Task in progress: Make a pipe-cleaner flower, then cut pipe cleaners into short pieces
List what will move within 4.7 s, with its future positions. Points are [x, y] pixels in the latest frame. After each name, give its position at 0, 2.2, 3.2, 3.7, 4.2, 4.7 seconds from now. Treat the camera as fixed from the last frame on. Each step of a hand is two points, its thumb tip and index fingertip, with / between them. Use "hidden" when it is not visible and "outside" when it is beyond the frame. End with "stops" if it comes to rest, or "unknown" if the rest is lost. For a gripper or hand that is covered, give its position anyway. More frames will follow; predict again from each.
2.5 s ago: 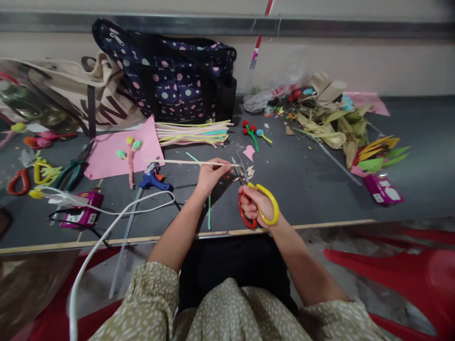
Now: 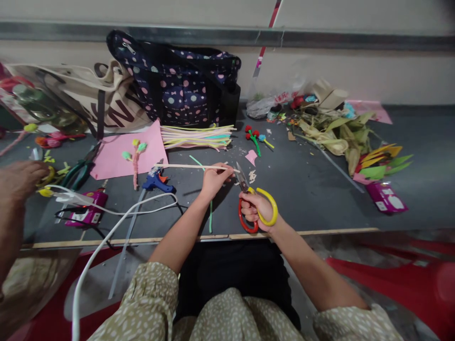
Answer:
scissors with red and yellow handles: [250, 192] [280, 179] [285, 187] stops
pale pink pipe cleaner: [196, 167] [187, 137] [241, 171] stops
pipe-cleaner flower with pink stem and green and yellow buds: [135, 160] [135, 160] [135, 160] [135, 159] [146, 137] [193, 158]
left hand: [234, 169]/[233, 171] [207, 152]/[207, 153] [117, 247]/[119, 245] [139, 161]/[134, 169] [148, 151]/[144, 152] [141, 171]/[137, 161]
right hand: [240, 194]/[244, 197] [272, 179]/[272, 175] [287, 189]/[289, 183] [207, 186]/[201, 184] [193, 172]/[190, 168] [178, 166]/[178, 165]

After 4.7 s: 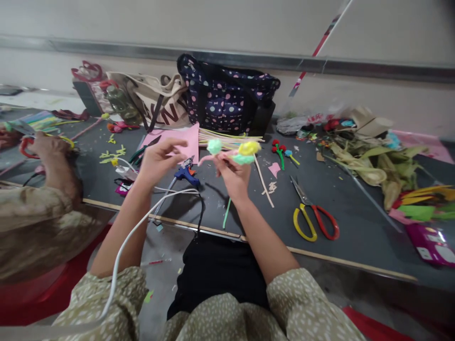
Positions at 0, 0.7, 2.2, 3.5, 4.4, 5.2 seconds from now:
pipe-cleaner flower with pink stem and green and yellow buds: [227, 154] [267, 191] [257, 190] [246, 189] stops
left hand: [186, 157]/[183, 149] [234, 210]/[233, 195] [248, 204]/[243, 197] [241, 200]/[230, 194] [241, 205]/[236, 199] [241, 206]/[239, 201]
right hand: [215, 159]/[214, 158] [256, 188]/[250, 185] [255, 203]/[251, 203] [266, 201]/[259, 198] [250, 207]/[246, 207] [250, 205]/[248, 210]

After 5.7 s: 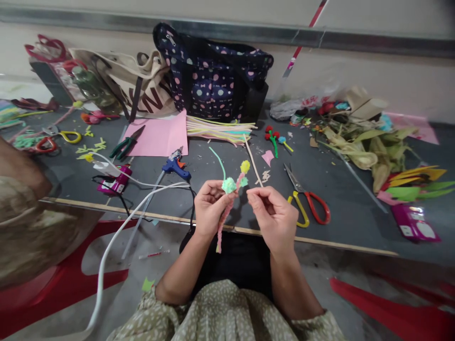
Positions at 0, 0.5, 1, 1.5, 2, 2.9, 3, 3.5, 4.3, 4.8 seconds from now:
pale pink pipe cleaner: [253, 164] [253, 164] [253, 164] [253, 164] [253, 164] [253, 164] [253, 164] [253, 164] [253, 164] [266, 158]
pipe-cleaner flower with pink stem and green and yellow buds: [232, 194] [236, 191] [235, 185] [237, 163] [222, 184] [225, 163] [212, 155] [158, 124] stops
left hand: [235, 195]/[226, 187] [237, 198]/[229, 188] [229, 199]/[219, 188] [222, 191]/[220, 187] [218, 184]/[210, 164] [218, 188]/[219, 193] [220, 189]/[220, 196] [218, 186]/[217, 189] [229, 162]/[229, 161] [258, 164]/[260, 158]
right hand: [251, 197]/[247, 198] [251, 201]/[247, 197] [230, 210]/[229, 199] [239, 184]/[236, 178] [235, 195]/[229, 192] [219, 168]/[220, 170] [205, 157]/[208, 160] [204, 154]/[203, 152] [317, 203]/[317, 199] [294, 192]/[291, 187]

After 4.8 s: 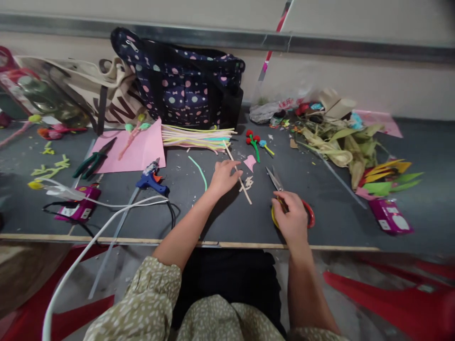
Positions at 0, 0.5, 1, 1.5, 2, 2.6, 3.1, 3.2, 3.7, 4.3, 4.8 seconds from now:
scissors with red and yellow handles: [282, 192] [287, 191] [287, 191] [287, 191] [287, 191] [287, 191] [283, 194] [282, 194] [296, 194] [283, 199] [274, 197]
pale pink pipe cleaner: [238, 173] [240, 168] [234, 169] [235, 164] [237, 177] [239, 214] [231, 208] [230, 207] [228, 206] [232, 208] [236, 204]
left hand: [239, 172]/[242, 165] [240, 168]/[242, 164] [235, 164]/[234, 162] [237, 165]/[237, 164] [244, 170]/[244, 159] [256, 182]/[257, 184] [251, 175]/[248, 181] [249, 173]/[247, 178] [246, 171]/[245, 175] [250, 176]/[249, 179] [253, 181]/[250, 181]
right hand: [277, 199]/[274, 194] [257, 188]/[252, 188] [244, 187]/[244, 186] [249, 183]/[245, 180] [264, 176]/[260, 174] [247, 188]/[247, 194] [285, 203]/[291, 194] [284, 209]/[291, 195] [296, 203]/[299, 193] [273, 203]/[277, 196] [263, 204]/[266, 195]

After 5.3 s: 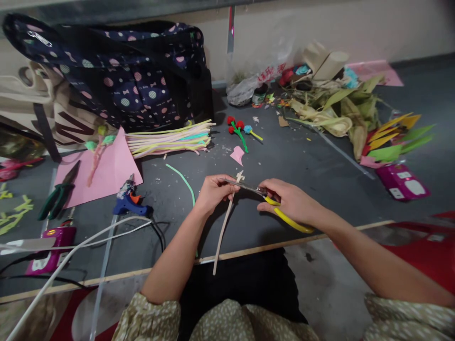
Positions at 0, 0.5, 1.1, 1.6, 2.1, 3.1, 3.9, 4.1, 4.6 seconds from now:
scissors with red and yellow handles: [267, 198] [267, 200] [267, 201] [265, 201] [264, 202] [272, 185] [289, 193] [307, 188] [309, 188]
pale pink pipe cleaner: [224, 225] [224, 225] [224, 225] [223, 227] [223, 228] [218, 212] [218, 196] [218, 197] [221, 198]
left hand: [242, 186]/[237, 184] [243, 186]/[239, 185] [244, 187]/[241, 189] [244, 188]/[241, 190] [243, 188]/[240, 191] [227, 170]/[228, 176] [232, 161]/[231, 169] [233, 159]/[232, 166] [247, 160]/[244, 168]
right hand: [258, 206]/[260, 195] [258, 207]/[260, 197] [256, 206]/[260, 197] [256, 208]/[266, 203] [254, 208]/[265, 208] [262, 189]/[269, 189] [271, 192]/[274, 187] [283, 188]/[285, 185] [284, 188]/[287, 186]

